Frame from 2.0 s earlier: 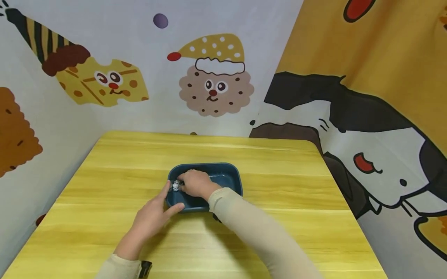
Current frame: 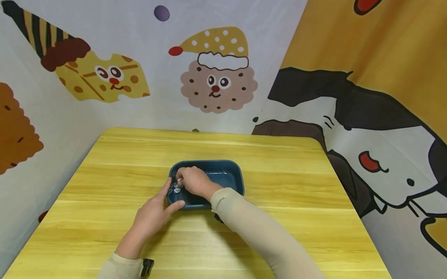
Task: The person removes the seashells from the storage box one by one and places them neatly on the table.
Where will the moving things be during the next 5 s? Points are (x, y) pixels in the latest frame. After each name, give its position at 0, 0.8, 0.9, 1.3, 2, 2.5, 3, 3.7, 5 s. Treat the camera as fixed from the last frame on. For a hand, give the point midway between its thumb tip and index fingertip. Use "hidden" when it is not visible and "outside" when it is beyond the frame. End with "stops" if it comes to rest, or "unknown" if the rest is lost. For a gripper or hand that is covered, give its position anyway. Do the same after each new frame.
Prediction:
small white seashell: hidden (192, 173) (196, 170) (223, 156) hidden hidden hidden hidden hidden
right hand: (177, 181) (191, 175) (196, 172) (222, 158) (234, 160) (237, 164) (238, 169) stops

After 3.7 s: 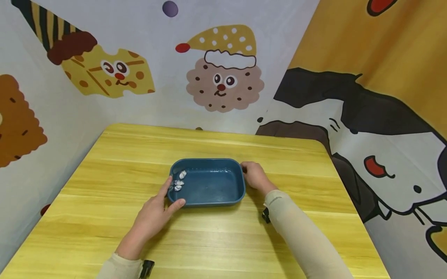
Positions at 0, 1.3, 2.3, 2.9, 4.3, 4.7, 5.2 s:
right hand: (241, 173) (241, 171) (239, 155) (231, 158) (232, 159) (232, 164) (231, 165)

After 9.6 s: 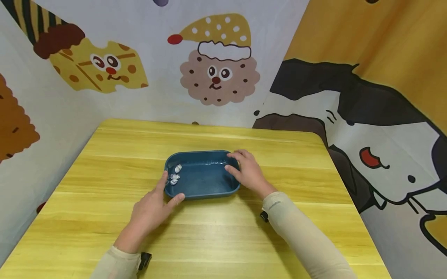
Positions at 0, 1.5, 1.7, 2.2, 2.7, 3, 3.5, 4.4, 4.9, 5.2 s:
small white seashell: hidden (190, 165) (221, 149) (250, 165) stops
white and purple seashell: hidden (178, 177) (178, 177) (178, 177) (178, 177) (178, 177) (179, 175) (180, 172) (262, 165) (258, 166)
right hand: (226, 162) (193, 165) (221, 152) (251, 166) (235, 145) (183, 174) (175, 182) (179, 169) (265, 160) (260, 163)

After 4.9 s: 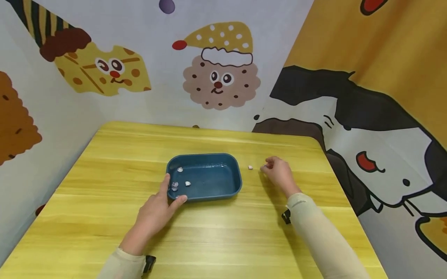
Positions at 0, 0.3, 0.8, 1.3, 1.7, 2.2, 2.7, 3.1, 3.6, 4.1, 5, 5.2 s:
right hand: (265, 163) (260, 166) (258, 165) (234, 148) (190, 172) (195, 175) (191, 179) (189, 180) (184, 184) stops

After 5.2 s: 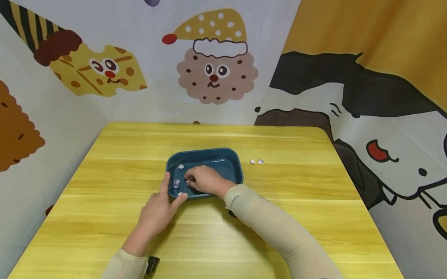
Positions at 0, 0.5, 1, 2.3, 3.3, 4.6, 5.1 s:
small white seashell: (188, 182) (188, 183) (190, 179) (187, 178) (194, 180) (203, 182) (202, 181)
right hand: (186, 182) (186, 185) (190, 179) (187, 178) (190, 181) (200, 182) (200, 181)

